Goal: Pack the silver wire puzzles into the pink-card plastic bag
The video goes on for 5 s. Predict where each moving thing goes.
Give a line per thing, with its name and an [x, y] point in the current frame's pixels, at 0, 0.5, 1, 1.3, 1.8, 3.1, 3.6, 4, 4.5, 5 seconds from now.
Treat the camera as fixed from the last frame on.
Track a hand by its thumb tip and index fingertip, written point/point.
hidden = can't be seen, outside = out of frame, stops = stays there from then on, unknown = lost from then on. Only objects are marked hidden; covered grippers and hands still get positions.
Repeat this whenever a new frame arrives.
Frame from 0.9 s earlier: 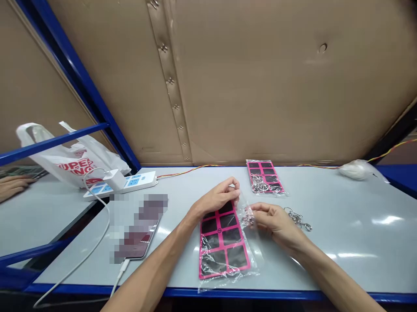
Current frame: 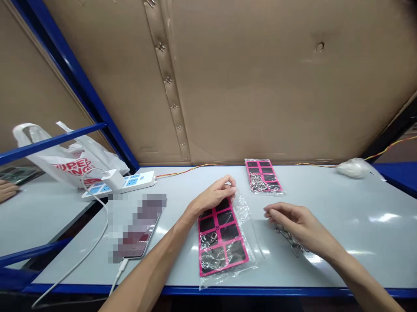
silver coil wire puzzle: hidden [288, 220] [252, 214] [236, 226] [212, 253] [212, 253] [213, 254] [213, 256] [214, 260] hidden
long silver wire puzzle: hidden [283, 237] [283, 237] [283, 237] [283, 237] [274, 229] [273, 229] [260, 217] [235, 236] [218, 256]
right hand: [271, 212]/[264, 213] [287, 221]/[287, 224] [253, 216]/[255, 215] [240, 226]/[236, 224] [263, 214]/[258, 219] [279, 238]/[280, 232] [276, 236]/[275, 234] [257, 218]/[257, 216] [239, 233]/[238, 226] [255, 223]/[253, 228]

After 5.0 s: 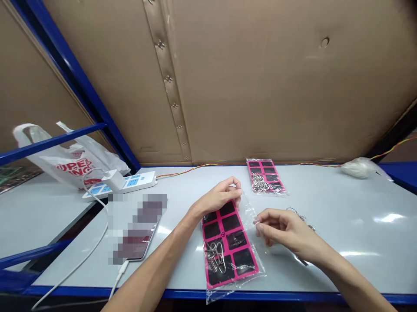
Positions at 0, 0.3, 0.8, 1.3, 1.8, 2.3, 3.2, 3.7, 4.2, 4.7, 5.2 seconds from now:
silver looped wire puzzle: hidden [276, 222] [272, 221] [267, 218] [260, 216] [235, 241] hidden hidden hidden hidden hidden
silver bent wire puzzle: hidden [303, 255] [303, 255] [303, 255] [303, 255] [303, 255] [303, 255] [301, 241] [285, 219] [243, 228] hidden
right hand: [257, 225]/[256, 229] [280, 210]/[276, 210] [277, 217]/[277, 221] [275, 216]/[273, 218] [260, 209]/[264, 213] [242, 233]/[239, 231] [298, 227]/[310, 239] [297, 236]/[306, 248] [290, 221]/[292, 231] [249, 225]/[253, 232] [267, 228]/[264, 234]

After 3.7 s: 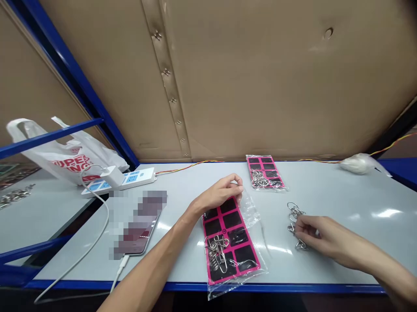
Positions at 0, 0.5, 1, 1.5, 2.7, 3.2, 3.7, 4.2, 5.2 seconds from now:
silver bent wire puzzle: [299, 236] [284, 214] [242, 222] hidden hidden hidden hidden hidden hidden
silver twisted wire puzzle: [302, 245] [302, 245] [302, 245] [302, 245] [288, 232] [265, 215] [232, 233] hidden hidden
silver linked wire puzzle: [305, 222] [305, 222] [305, 222] [305, 222] [305, 222] [305, 222] [305, 222] [301, 221] [294, 218]
right hand: [296, 231]/[304, 243] [289, 217]/[291, 226] [248, 220]/[252, 227] [266, 223]/[263, 229] [293, 230]/[294, 236] [268, 212]/[270, 220] [242, 227]/[237, 224] [274, 220]/[270, 222] [300, 220]/[299, 220]

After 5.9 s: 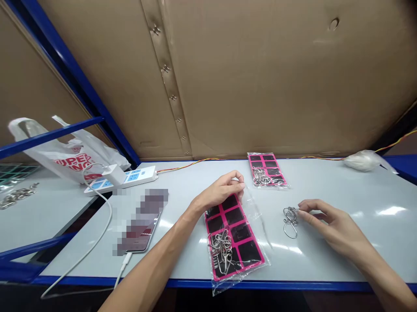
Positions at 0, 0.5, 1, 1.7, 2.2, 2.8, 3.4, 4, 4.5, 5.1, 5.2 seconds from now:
silver linked wire puzzle: [294, 211] [294, 214] [292, 214] [255, 213] [240, 235] hidden hidden hidden hidden hidden hidden
silver ring wire puzzle: [290, 226] [290, 226] [290, 226] [290, 226] [290, 226] [290, 226] [290, 227] [272, 208] [241, 229] [235, 236] [236, 235]
right hand: [301, 212]/[300, 212] [300, 215]/[302, 217] [293, 217]/[290, 217] [259, 213]/[260, 212] [249, 228]/[240, 229] [293, 213]/[289, 203] [288, 224]/[297, 226] [280, 205]/[278, 206] [246, 226]/[240, 222] [268, 209]/[258, 212] [274, 205]/[263, 208]

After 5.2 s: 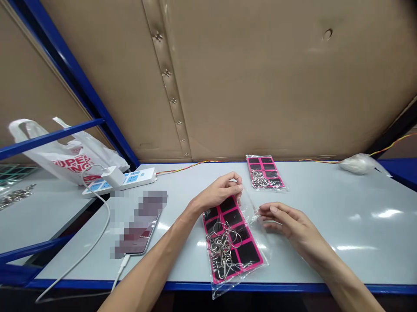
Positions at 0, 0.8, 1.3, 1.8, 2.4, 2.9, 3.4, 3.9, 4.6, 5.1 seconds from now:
clear plastic bag with pink card: [233, 240] [234, 202] [239, 204] [241, 203] [244, 202] [242, 207] [242, 208] [248, 182] [267, 171] [264, 171]
left hand: [245, 187]/[242, 188] [224, 169]/[217, 166] [230, 182]/[230, 167] [230, 184]/[232, 175] [237, 186]/[238, 182] [236, 189]/[238, 189] [236, 190]/[236, 192] [221, 169]/[222, 184] [227, 178]/[225, 189] [227, 180]/[225, 191]
right hand: [272, 207]/[261, 210] [252, 179]/[255, 181] [257, 177]/[260, 182] [258, 175]/[261, 181] [259, 176]/[255, 172] [255, 188]/[252, 194] [255, 194]/[262, 203] [268, 177]/[276, 186] [279, 174]/[283, 177] [278, 174]/[282, 175]

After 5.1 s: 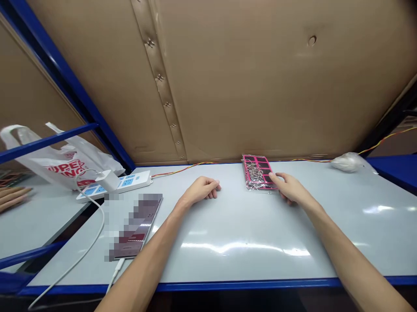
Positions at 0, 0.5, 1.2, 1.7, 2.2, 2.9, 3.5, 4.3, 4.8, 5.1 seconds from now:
left hand: [221, 182]/[220, 193] [225, 189]/[225, 198] [226, 238]/[228, 209] [228, 244]/[228, 208] unknown
right hand: [271, 175]/[275, 176] [259, 184]/[260, 192] [247, 239]/[239, 207] unknown

